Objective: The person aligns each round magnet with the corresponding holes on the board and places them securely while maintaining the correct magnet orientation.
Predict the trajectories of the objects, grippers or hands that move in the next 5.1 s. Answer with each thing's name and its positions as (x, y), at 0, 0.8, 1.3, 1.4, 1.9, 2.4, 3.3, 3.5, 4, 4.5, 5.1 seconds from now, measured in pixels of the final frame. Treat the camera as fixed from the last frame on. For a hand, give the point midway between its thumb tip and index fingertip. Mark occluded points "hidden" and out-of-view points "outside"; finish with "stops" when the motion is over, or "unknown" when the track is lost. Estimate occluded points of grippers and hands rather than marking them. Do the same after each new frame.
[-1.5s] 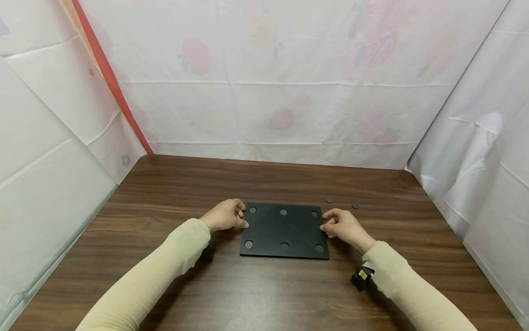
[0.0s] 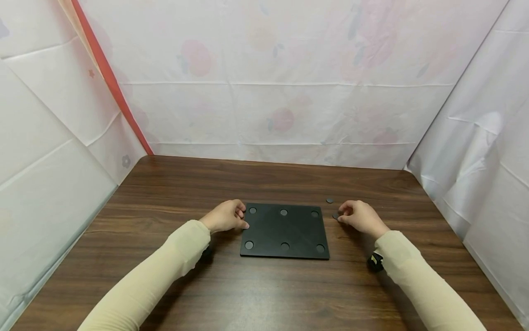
small round dark gray magnet: (336, 216) (336, 216) (336, 216) (336, 216) (335, 216) (335, 217) (321, 216) (315, 218) (302, 228) (290, 241) (285, 246)
right hand: (332, 216) (333, 217) (333, 218) (332, 218) (331, 218) (331, 219) (317, 219) (311, 222) (297, 232) (285, 244) (278, 248)

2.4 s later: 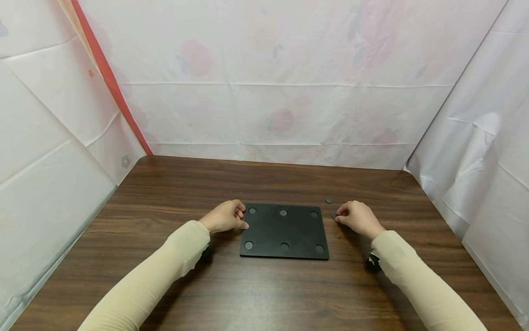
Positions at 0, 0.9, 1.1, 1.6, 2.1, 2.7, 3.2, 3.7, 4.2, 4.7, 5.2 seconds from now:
small round dark gray magnet: (335, 217) (320, 216) (314, 218) (302, 228) (289, 241) (285, 246) stops
right hand: (331, 219) (316, 219) (310, 222) (297, 232) (284, 244) (278, 248) (278, 248) (277, 248) (277, 248) (279, 245) (289, 224)

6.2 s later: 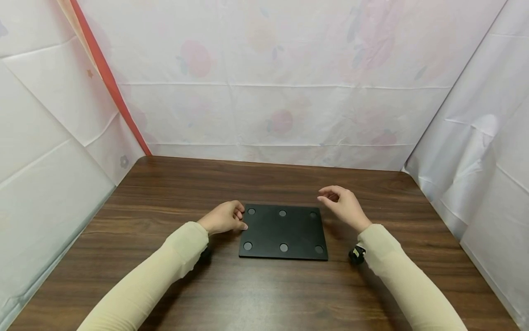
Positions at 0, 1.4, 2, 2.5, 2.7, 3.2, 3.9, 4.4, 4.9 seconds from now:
small round dark gray magnet: hidden (328, 201) (328, 200) (327, 201) (327, 201) (327, 202) (327, 200) (322, 202) (317, 208)
right hand: (313, 196) (323, 200) (323, 201) (323, 202) (323, 202) (323, 202) (322, 201) (318, 203) (312, 209)

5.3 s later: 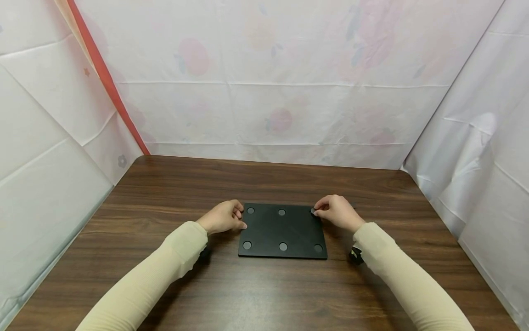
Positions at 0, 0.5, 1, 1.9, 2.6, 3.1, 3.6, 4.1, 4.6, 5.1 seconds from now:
right hand: (308, 213) (308, 215) (308, 215) (308, 215) (311, 212) (322, 205) (341, 204) (355, 205) (353, 206) (349, 207)

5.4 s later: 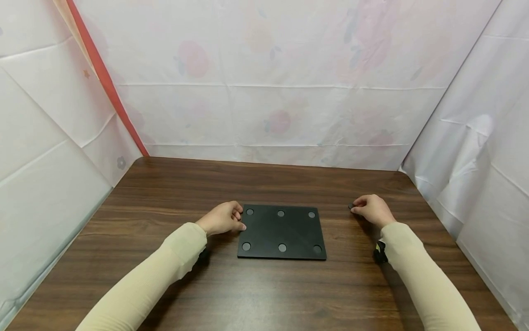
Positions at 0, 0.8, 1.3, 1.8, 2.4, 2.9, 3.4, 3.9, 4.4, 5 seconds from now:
small round dark gray magnet: (350, 207) (350, 208) (350, 209) (351, 209) (346, 210) (336, 216) (326, 226) (318, 237) (316, 245) (316, 246)
right hand: (347, 208) (347, 208) (347, 209) (348, 209) (341, 211) (332, 218) (321, 229) (314, 241) (312, 247) (312, 249)

